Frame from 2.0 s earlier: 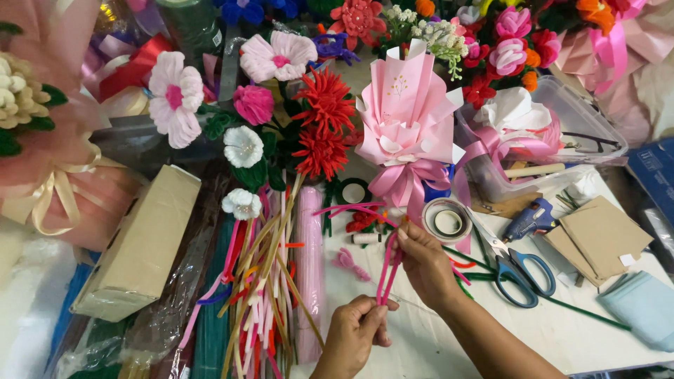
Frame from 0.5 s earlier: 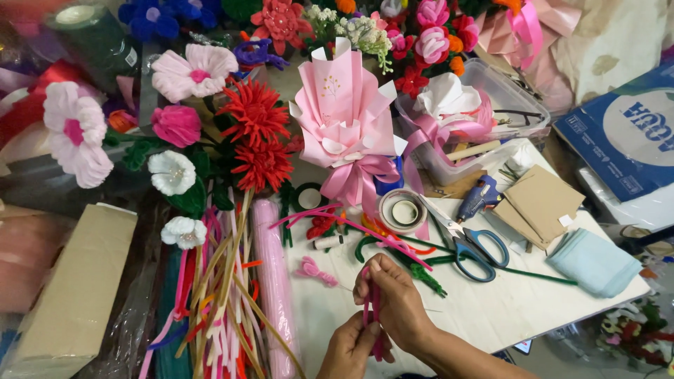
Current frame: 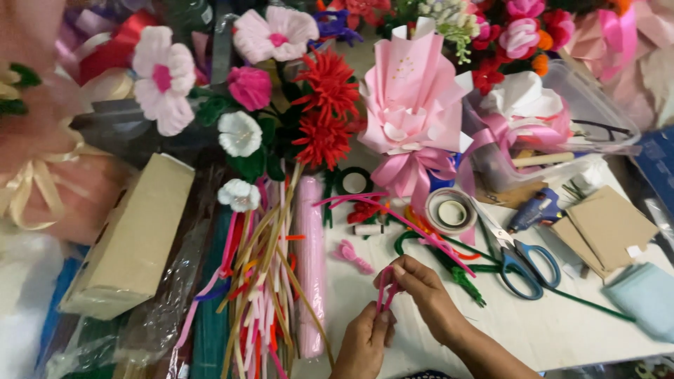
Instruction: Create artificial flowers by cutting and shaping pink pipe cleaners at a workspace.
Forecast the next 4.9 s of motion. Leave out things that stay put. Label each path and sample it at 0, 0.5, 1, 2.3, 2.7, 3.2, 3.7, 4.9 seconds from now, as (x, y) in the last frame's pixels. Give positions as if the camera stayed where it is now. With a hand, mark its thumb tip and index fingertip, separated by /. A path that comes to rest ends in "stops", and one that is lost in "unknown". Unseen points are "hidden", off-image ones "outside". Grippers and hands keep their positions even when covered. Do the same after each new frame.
hot pink pipe cleaner: (385, 292) (354, 300) (327, 290) (378, 283) (338, 302) (335, 307) (329, 288) (320, 280)
hot pink pipe cleaner: (405, 222) (405, 222) (405, 222) (405, 222) (405, 222) (390, 205) (366, 194) (374, 267)
short hot pink pipe cleaner: (348, 198) (348, 198) (348, 198) (348, 198) (348, 198) (348, 198) (349, 183) (346, 281)
left hand: (385, 311)/(391, 325) (353, 319)/(366, 324) (332, 307)/(338, 296) (375, 303)/(388, 312) (336, 323)/(352, 330) (335, 330)/(350, 333) (335, 312)/(347, 309) (324, 302)/(330, 292)
right hand: (393, 268)/(387, 284) (324, 271)/(314, 252) (333, 272)/(315, 252) (454, 276)/(441, 259) (362, 269)/(354, 255) (399, 209)/(399, 199) (394, 208)/(401, 209) (402, 272)/(402, 274)

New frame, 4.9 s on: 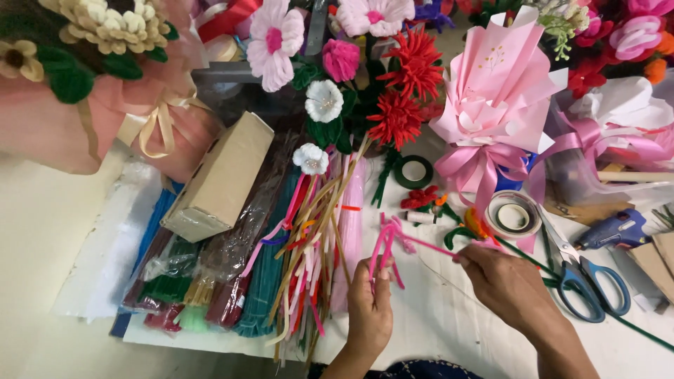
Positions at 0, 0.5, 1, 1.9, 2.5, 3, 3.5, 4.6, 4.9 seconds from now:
hot pink pipe cleaner: (381, 251) (423, 264) (449, 260) (465, 263) (462, 262) (485, 272) (455, 286) (443, 275) (437, 268)
hot pink pipe cleaner: (437, 249) (465, 248) (482, 244) (478, 264) (485, 264) (515, 269) (478, 284) (456, 274) (450, 268)
blue-handled scissors: (574, 267) (574, 267) (574, 267) (574, 267) (574, 267) (574, 267) (574, 267) (610, 292) (609, 351)
left hand: (383, 271)/(389, 264) (425, 278)/(439, 276) (456, 274)/(465, 274) (471, 270)/(482, 273) (447, 282)/(458, 288) unknown
right hand: (465, 260)/(463, 263) (471, 242)/(459, 230) (483, 234)/(476, 228) (491, 228)/(482, 223) (502, 236)/(491, 232) (504, 249)/(499, 264) (504, 258)/(496, 265) (632, 328)/(649, 331) outside/(600, 354)

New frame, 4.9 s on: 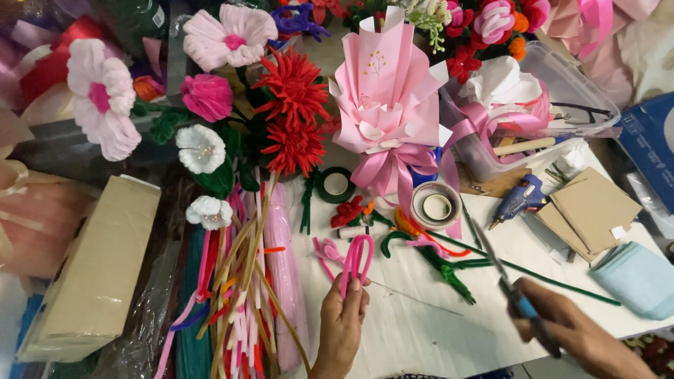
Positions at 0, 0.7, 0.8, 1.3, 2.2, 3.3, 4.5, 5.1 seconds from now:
hot pink pipe cleaner: (357, 265) (385, 283) (390, 287) (403, 284) (407, 289) (348, 284) (333, 270) (372, 259)
hot pink pipe cleaner: (362, 265) (399, 283) (405, 287) (422, 284) (426, 287) (352, 287) (332, 271) (334, 276)
blue-handled scissors: (512, 293) (437, 307) (438, 298) (437, 285) (444, 278) (500, 214) (490, 219) (490, 219)
left hand: (356, 282)/(371, 284) (382, 297)/(389, 302) (391, 302)/(391, 304) (393, 304)/(395, 312) (393, 304)/(396, 309) (350, 289)/(361, 288) (351, 273)/(349, 276) (334, 285)/(308, 261)
right hand: (523, 325)/(506, 298) (471, 310)/(431, 350) (472, 304)/(425, 342) (476, 286)/(426, 333) (471, 283)/(438, 322) (499, 230)/(537, 223) (350, 268)/(350, 267) (389, 265)/(394, 271)

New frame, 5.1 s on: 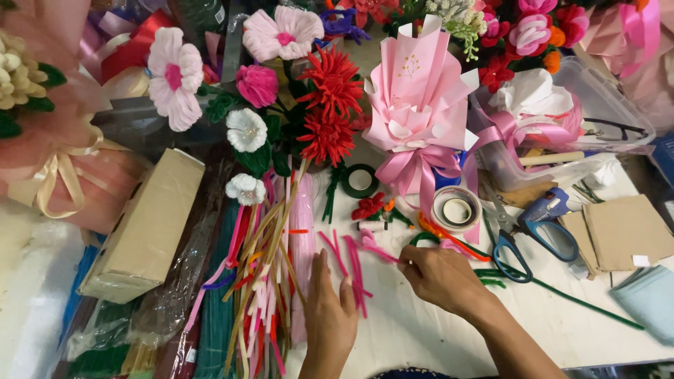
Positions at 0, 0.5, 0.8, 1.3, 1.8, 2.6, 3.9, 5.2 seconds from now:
hot pink pipe cleaner: (388, 257) (381, 276) (383, 269) (379, 274) (384, 282) (370, 285) (365, 289) (354, 297)
light pink pipe cleaner flower on wire: (371, 241) (371, 241) (371, 241) (371, 241) (371, 241) (369, 240) (358, 257) (363, 273)
left hand: (349, 277)/(326, 251) (370, 283)/(370, 275) (383, 287)/(385, 292) (385, 281)/(392, 283) (391, 298)/(395, 311) (380, 296)/(389, 296) (364, 270)/(369, 270) (375, 280)/(375, 269)
right hand: (404, 264)/(409, 271) (395, 277)/(407, 281) (386, 265)/(390, 274) (378, 262)/(379, 273) (383, 283)/(370, 280) (389, 258)/(390, 244) (374, 274)/(383, 274) (386, 278)/(381, 277)

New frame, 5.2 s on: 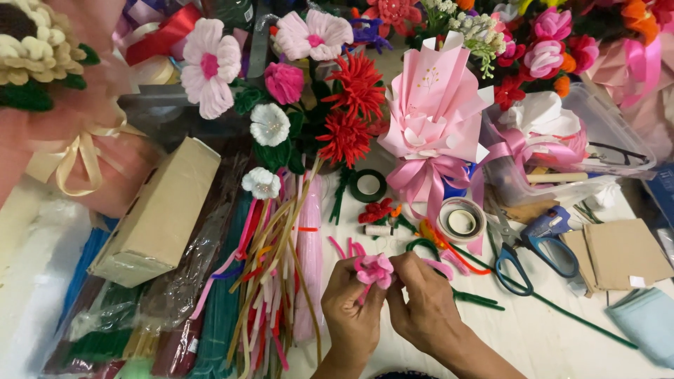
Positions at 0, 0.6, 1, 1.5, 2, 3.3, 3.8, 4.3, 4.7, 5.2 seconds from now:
hot pink pipe cleaner: (364, 292) (353, 269) (358, 283) (366, 286) (354, 273) (403, 308) (407, 309) (404, 276) (379, 273) (380, 285)
hot pink pipe cleaner: (367, 284) (367, 284) (367, 284) (367, 284) (367, 284) (367, 284) (372, 265) (369, 255) (387, 277) (379, 284)
light pink pipe cleaner flower on wire: (374, 270) (340, 261) (347, 270) (360, 261) (405, 223) (397, 227) stops
left hand: (386, 276)/(386, 266) (359, 266)/(361, 261) (361, 282)/(364, 268) (370, 275)/(370, 262) (361, 269)/(367, 274) (358, 272)/(346, 267) (348, 269)/(341, 270) (355, 263)/(353, 253) (385, 282)/(384, 264) (381, 287)/(384, 271)
right hand: (394, 277)/(390, 275) (437, 297)/(427, 270) (459, 278)/(431, 251) (378, 288)/(381, 287) (426, 250)/(431, 251) (407, 296)/(411, 314) (410, 295)/(411, 313) (414, 270)/(408, 276) (393, 270)/(385, 266) (389, 284)/(381, 279)

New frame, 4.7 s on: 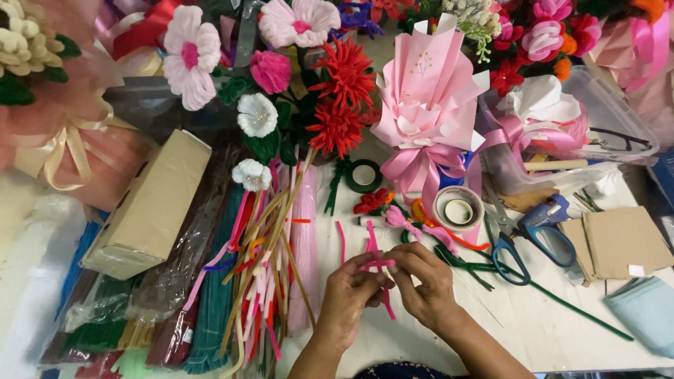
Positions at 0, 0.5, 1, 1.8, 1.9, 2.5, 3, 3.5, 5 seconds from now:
hot pink pipe cleaner: (379, 264) (380, 277) (381, 283) (380, 285) (382, 287) (375, 306) (390, 313) (395, 310) hidden
hot pink pipe cleaner: (380, 272) (373, 278) (371, 280) (365, 277) (364, 279) (360, 292) (375, 305) (387, 295) hidden
left hand: (385, 273)/(385, 255) (381, 279)/(384, 262) (384, 292)/(390, 267) (378, 293)/(385, 276) (378, 295)/(384, 282) (376, 292)/(388, 300) (395, 318)/(398, 317) (400, 316)/(396, 321) (409, 337)/(405, 341)
right hand: (393, 262)/(384, 257) (389, 275)/(381, 270) (384, 279)/(376, 289) (392, 279)/(377, 275) (395, 281)/(380, 278) (405, 288)/(387, 293) (405, 295)/(401, 300) (404, 301)/(404, 304) (412, 343)/(409, 337)

